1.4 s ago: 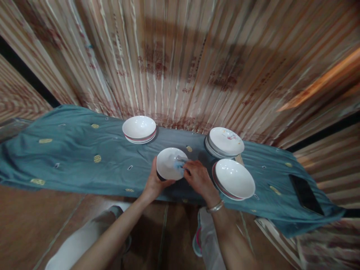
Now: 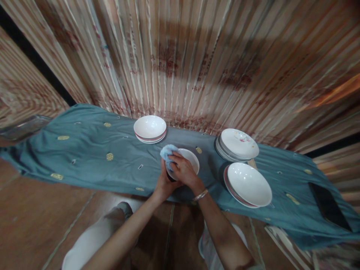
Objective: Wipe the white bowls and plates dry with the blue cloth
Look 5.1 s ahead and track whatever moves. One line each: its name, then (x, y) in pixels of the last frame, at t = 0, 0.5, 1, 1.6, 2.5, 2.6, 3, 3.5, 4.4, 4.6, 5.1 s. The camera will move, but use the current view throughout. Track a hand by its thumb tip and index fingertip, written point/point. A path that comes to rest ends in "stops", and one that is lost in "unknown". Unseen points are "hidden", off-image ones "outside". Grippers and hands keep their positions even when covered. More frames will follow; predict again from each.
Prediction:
light blue cloth: (168, 154) (169, 170) (180, 171) (184, 156) (173, 159) (171, 165) (174, 172) (182, 167) (180, 154) (175, 159) (173, 169)
right hand: (171, 163)/(165, 157) (175, 176)/(167, 173) (186, 175)/(182, 179) (186, 163)/(182, 163) (176, 169)/(168, 163) (175, 170)/(167, 166) (177, 175)/(174, 177) (186, 169)/(185, 171) (178, 164)/(175, 160) (175, 168)/(172, 165) (177, 175)/(171, 173)

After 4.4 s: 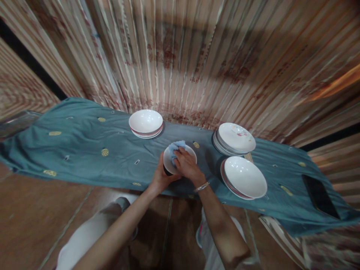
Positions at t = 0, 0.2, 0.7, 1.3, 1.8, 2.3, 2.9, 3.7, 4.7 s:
light blue cloth: (177, 149) (172, 154) (169, 163) (191, 162) (196, 152) (195, 150) (183, 144) (165, 155) (181, 163)
left hand: (181, 175)/(166, 151) (182, 175)/(166, 151) (182, 174)/(167, 151) (181, 175)/(165, 149) (182, 176)/(180, 158) (183, 173)/(161, 150) (182, 174)/(164, 152) stops
right hand: (175, 159)/(172, 155) (172, 163)/(169, 160) (174, 170)/(168, 168) (197, 163)/(192, 163) (202, 159)/(196, 156) (197, 156)/(193, 154) (187, 150)/(184, 148) (168, 162)/(164, 163) (186, 163)/(183, 167)

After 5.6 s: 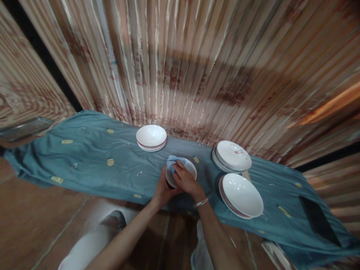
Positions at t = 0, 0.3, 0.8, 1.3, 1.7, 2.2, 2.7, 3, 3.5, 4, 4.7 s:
light blue cloth: (173, 164) (168, 170) (180, 184) (199, 170) (198, 169) (199, 165) (173, 169) (171, 169) (181, 161) (189, 162) (189, 163)
left hand: (182, 187)/(168, 165) (182, 188)/(170, 166) (182, 189)/(167, 164) (181, 191)/(186, 186) (178, 177)/(182, 177) (171, 170)/(172, 171) (172, 172)/(176, 171) (169, 169)/(175, 169) (173, 171)/(177, 172) (170, 170)/(176, 172) (164, 171)/(170, 167)
right hand: (175, 174)/(170, 166) (171, 179)/(165, 176) (185, 185)/(187, 189) (205, 167)/(202, 168) (204, 167)/(203, 166) (203, 163)/(201, 162) (175, 179)/(169, 170) (174, 178)/(166, 169) (185, 168)/(179, 161) (192, 164)/(187, 160) (191, 167)/(188, 162)

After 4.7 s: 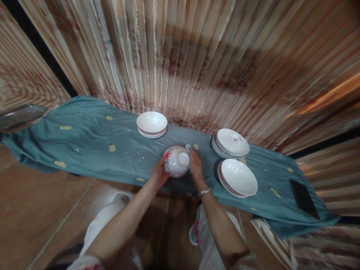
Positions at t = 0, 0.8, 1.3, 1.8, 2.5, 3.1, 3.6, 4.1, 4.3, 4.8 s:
light blue cloth: (188, 149) (189, 161) (177, 162) (168, 155) (165, 146) (181, 148) (185, 160) (181, 167) (179, 167) (166, 159)
left hand: (164, 157)/(171, 153) (165, 157)/(170, 151) (163, 156)/(170, 151) (159, 154)/(171, 151) (159, 152)/(170, 147) (158, 153)/(168, 148) stops
right hand: (191, 152)/(187, 148) (185, 169)/(188, 158) (175, 180)/(169, 168) (167, 170)/(161, 163) (167, 147)/(164, 147) (184, 144)/(179, 148) (188, 156)/(186, 152) (172, 176)/(182, 166) (172, 183)/(176, 168) (169, 177)/(163, 166)

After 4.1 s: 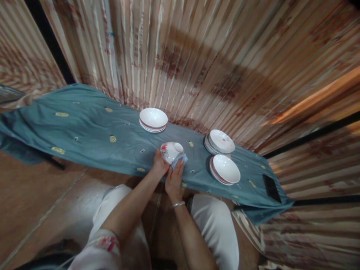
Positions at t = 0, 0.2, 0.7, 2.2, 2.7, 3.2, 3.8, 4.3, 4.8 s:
light blue cloth: (179, 160) (178, 160) (168, 151) (177, 142) (184, 151) (180, 158) (177, 156) (168, 151) (163, 142)
right hand: (171, 167)/(180, 159) (171, 174)/(175, 160) (169, 167)/(164, 158) (178, 137)/(177, 142) (186, 147)/(182, 148) (181, 158)/(181, 150) (170, 166)/(175, 155) (166, 165)/(162, 154) (163, 155)/(158, 149)

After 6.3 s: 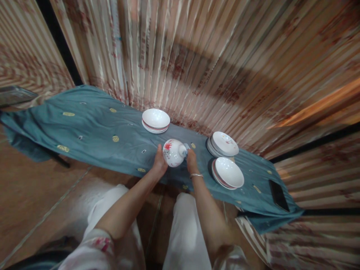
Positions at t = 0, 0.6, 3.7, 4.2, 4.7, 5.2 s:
white bowl with red flower pattern: (174, 153) (173, 152) (176, 152) (175, 151) (175, 146) (175, 145)
light blue cloth: (186, 149) (182, 159) (187, 150) (186, 158) (177, 163) (170, 166)
left hand: (160, 145)/(172, 142) (163, 147)/(168, 142) (162, 144)/(173, 141) (161, 144)/(171, 140) (166, 141)/(171, 136) (167, 140)/(172, 141)
right hand: (188, 149)/(182, 149) (185, 160)/(185, 154) (188, 145)/(182, 145) (189, 155)/(185, 152) (179, 162)/(179, 156) (172, 165)/(169, 159)

